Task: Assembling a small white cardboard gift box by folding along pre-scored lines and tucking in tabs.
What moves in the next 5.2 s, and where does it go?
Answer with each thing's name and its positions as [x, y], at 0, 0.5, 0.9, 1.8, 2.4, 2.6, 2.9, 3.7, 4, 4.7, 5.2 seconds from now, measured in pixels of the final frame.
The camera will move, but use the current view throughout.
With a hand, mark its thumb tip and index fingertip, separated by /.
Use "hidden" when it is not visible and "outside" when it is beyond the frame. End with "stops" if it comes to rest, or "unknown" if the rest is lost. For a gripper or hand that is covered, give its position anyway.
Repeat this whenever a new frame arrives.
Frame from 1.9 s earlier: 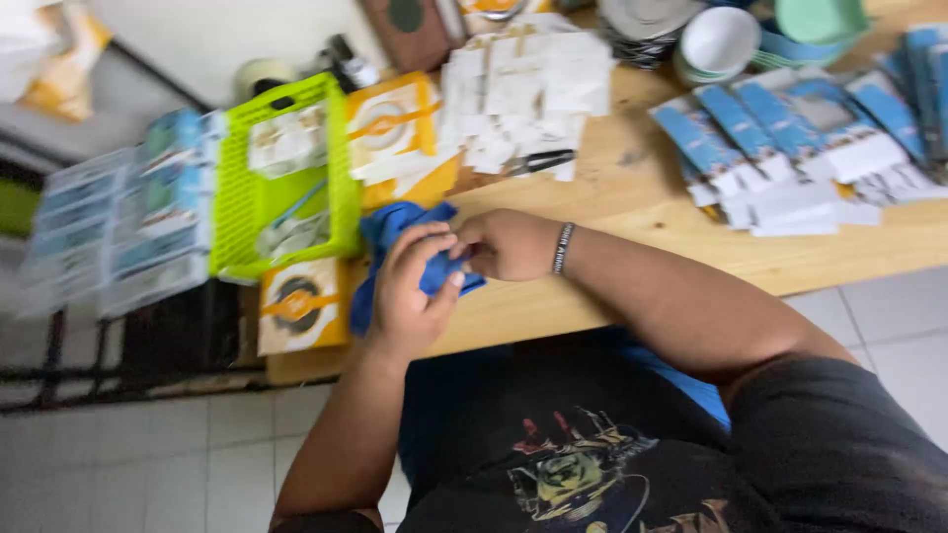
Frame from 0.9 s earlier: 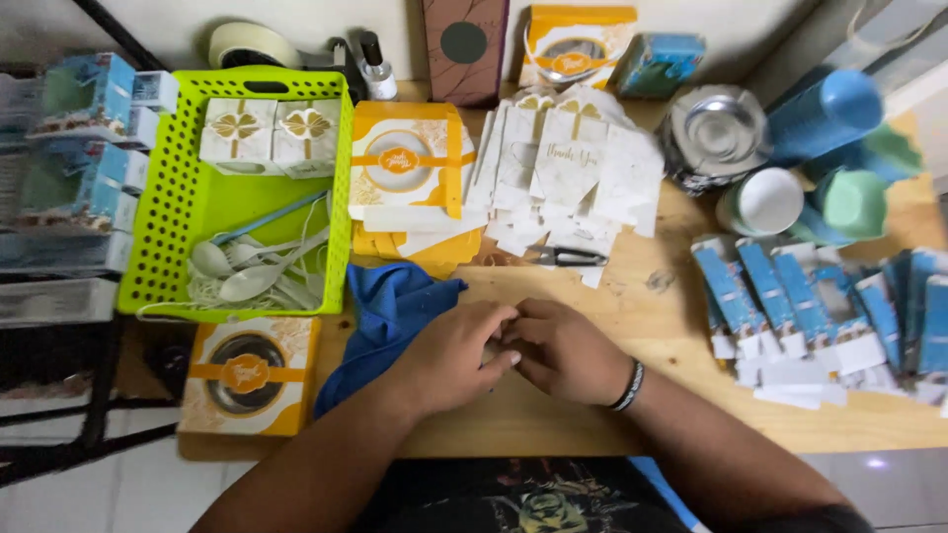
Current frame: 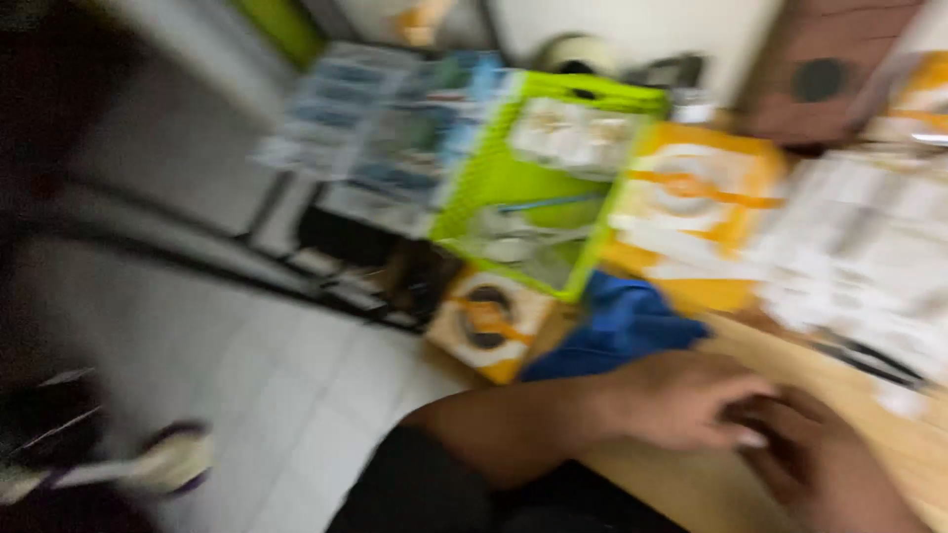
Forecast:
white cardboard gift box: [907, 244] [907, 244] [907, 244] outside outside outside [852, 292] [762, 433] [759, 468] [772, 406] [731, 421]
left hand: [755, 442]/[778, 398] [753, 440]/[769, 401] [753, 435]/[781, 398] [743, 431]/[774, 393] [745, 424]/[770, 387] [750, 416]/[777, 351] [737, 333]/[743, 311] [672, 394]/[665, 404] [682, 416]/[678, 426] [677, 391]/[683, 381] [682, 435]/[689, 438]
right hand: [740, 444]/[731, 407] [741, 444]/[725, 415] [748, 422]/[745, 416] outside outside outside [894, 383]/[889, 369] [854, 476]/[845, 457] [855, 477]/[851, 467] [844, 484]/[860, 469] [821, 477]/[829, 491]

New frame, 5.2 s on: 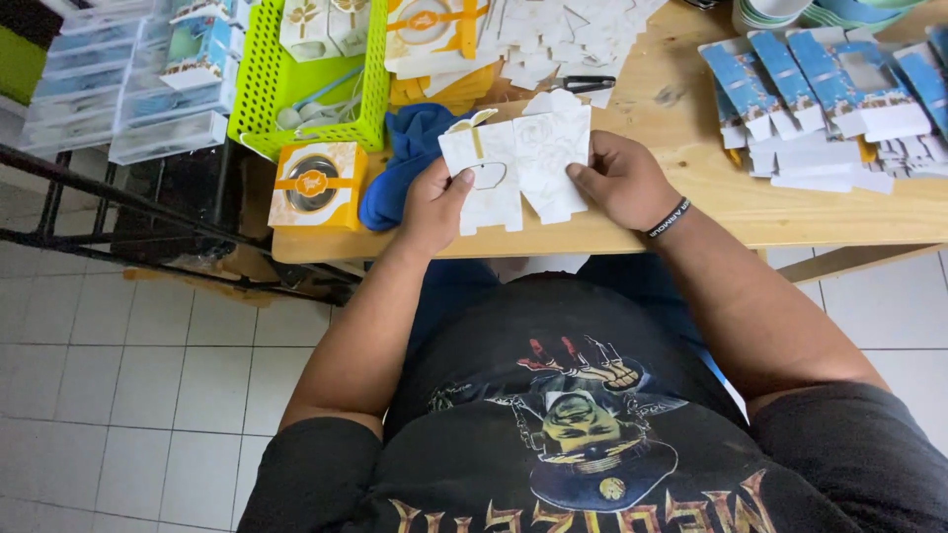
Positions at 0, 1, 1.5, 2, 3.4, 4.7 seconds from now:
white cardboard gift box: [518, 166] [508, 164] [512, 166] [522, 175] [499, 172] [504, 176]
black thread snips: [581, 83] [581, 83] [581, 83] [581, 83] [578, 86] [576, 115]
left hand: [469, 162]/[478, 166] [470, 170]/[474, 171] [471, 175]/[471, 153] [497, 189]/[480, 131] [461, 170]/[489, 148] [472, 181]/[494, 144]
right hand: [577, 162]/[585, 168] [562, 180]/[576, 117] [559, 180]/[573, 115] [505, 223]/[545, 104] [585, 119]/[593, 93] [580, 119]/[587, 98]

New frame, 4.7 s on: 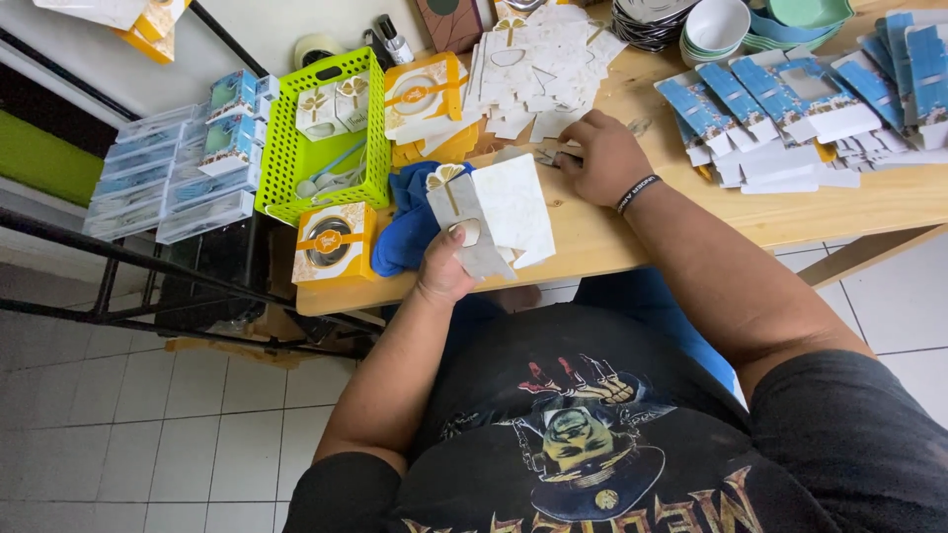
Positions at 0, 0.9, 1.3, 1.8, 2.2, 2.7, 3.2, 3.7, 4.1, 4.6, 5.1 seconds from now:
white cardboard gift box: [493, 215] [508, 211] [523, 198] [497, 190] [481, 182] [521, 208] [532, 187] [522, 204] [524, 187] [517, 190] [511, 199]
left hand: [464, 222]/[481, 189] [526, 260]/[456, 186] [513, 245]/[463, 180] [478, 216]/[470, 174] [427, 187]/[476, 187] [486, 201]/[512, 198] [455, 211]/[488, 194] [532, 244]/[463, 168] [530, 251]/[482, 184] [515, 235]/[480, 191] [496, 238]/[467, 171]
right hand: [561, 159]/[564, 140] [526, 260]/[527, 161] [548, 221]/[541, 149] [556, 209]/[535, 160] [537, 240]/[527, 173] [534, 232]/[556, 146] [535, 229]/[556, 148] [529, 246]/[531, 168] [549, 204]/[557, 151] [523, 245]/[554, 138] [533, 248]/[529, 155]

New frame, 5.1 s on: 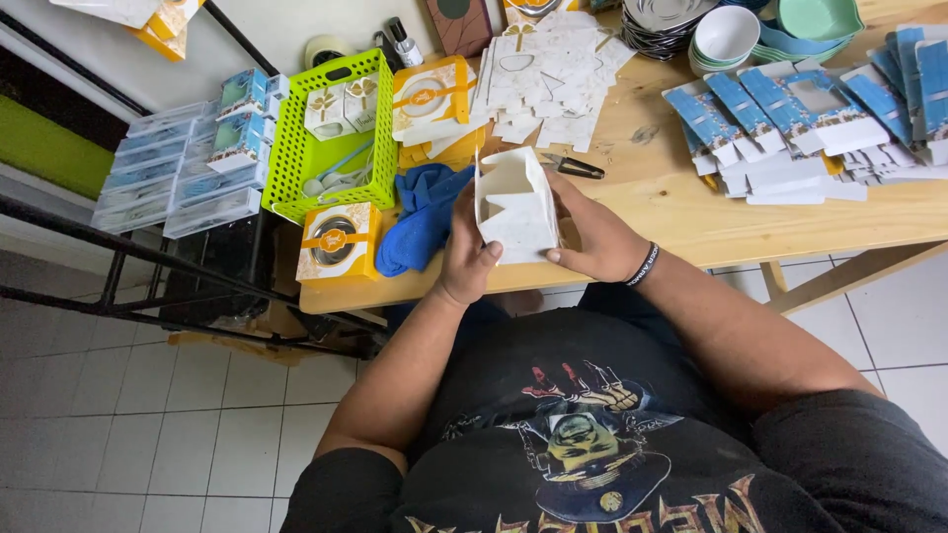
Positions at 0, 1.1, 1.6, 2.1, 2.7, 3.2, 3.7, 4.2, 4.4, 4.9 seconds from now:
left hand: [500, 242]/[472, 175] [525, 243]/[487, 191] [527, 250]/[497, 196] [500, 242]/[497, 186] [504, 247]/[486, 187] [511, 248]/[485, 188] stops
right hand: [536, 253]/[534, 160] [573, 229]/[576, 205] [574, 214]/[579, 167] [580, 204]/[574, 153] [563, 226]/[557, 170] [546, 244]/[543, 176] [551, 235]/[548, 179] [551, 235]/[545, 188] [551, 233]/[546, 181] [550, 234]/[545, 180]

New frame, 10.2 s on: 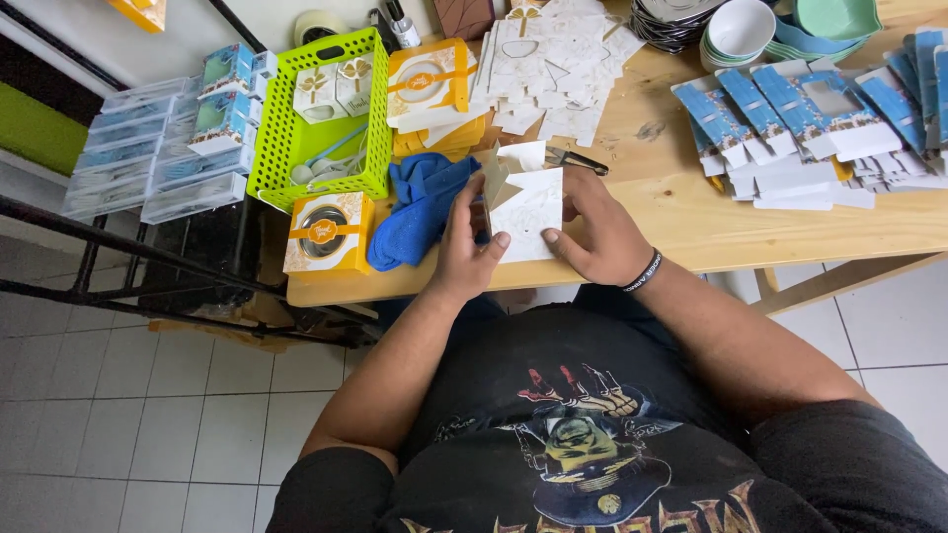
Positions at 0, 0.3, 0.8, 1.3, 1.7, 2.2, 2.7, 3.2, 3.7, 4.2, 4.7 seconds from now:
white cardboard gift box: [523, 203] [523, 203] [523, 203] [524, 203] [524, 203] [523, 202] [525, 204] [523, 209] [507, 206] stops
left hand: [509, 235]/[479, 176] [509, 235]/[480, 177] [509, 235]/[481, 177] [510, 234]/[481, 177] [509, 235]/[480, 178] [508, 235]/[480, 177] [509, 236]/[480, 178] [504, 238]/[481, 179] [489, 231]/[480, 168] [477, 218]/[465, 166] [489, 223]/[472, 164]
right hand: [546, 230]/[544, 176] [546, 230]/[544, 175] [547, 230]/[545, 175] [545, 229]/[544, 177] [546, 228]/[544, 177] [547, 228]/[543, 177] [550, 230]/[550, 171] [544, 244]/[538, 185] [530, 264]/[535, 174] stops

